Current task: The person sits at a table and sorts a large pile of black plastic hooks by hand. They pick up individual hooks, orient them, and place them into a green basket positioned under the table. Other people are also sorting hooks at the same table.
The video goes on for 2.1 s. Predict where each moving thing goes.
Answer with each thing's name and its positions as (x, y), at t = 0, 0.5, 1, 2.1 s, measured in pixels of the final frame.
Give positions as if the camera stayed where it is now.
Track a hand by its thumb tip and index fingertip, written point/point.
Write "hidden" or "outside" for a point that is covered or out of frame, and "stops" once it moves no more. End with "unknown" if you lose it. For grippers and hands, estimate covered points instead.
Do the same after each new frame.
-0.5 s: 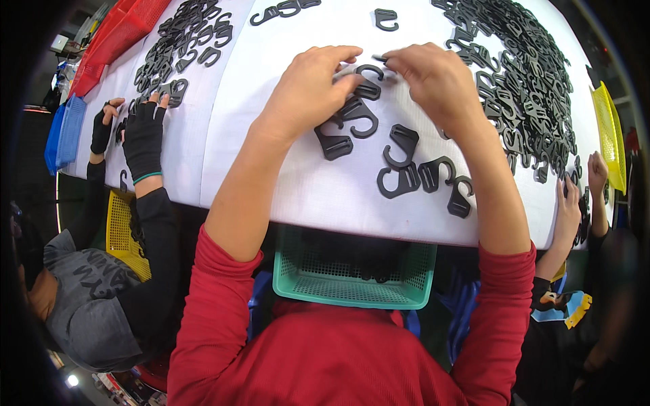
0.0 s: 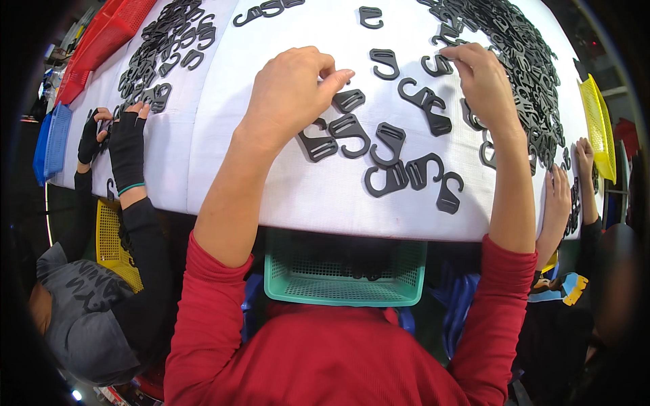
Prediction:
black plastic hook: (438, 66) (399, 83) (387, 112) hidden
black plastic hook: (417, 94) (407, 109) (415, 135) hidden
black plastic hook: (437, 119) (433, 125) (432, 161) hidden
left hand: (345, 75)/(324, 76) (313, 45)/(311, 44) (336, 50)/(348, 41) (351, 268)/(360, 231)
right hand: (458, 61)/(443, 52) (403, 79)/(390, 55) (461, 133)/(439, 95) (384, 289)/(393, 244)

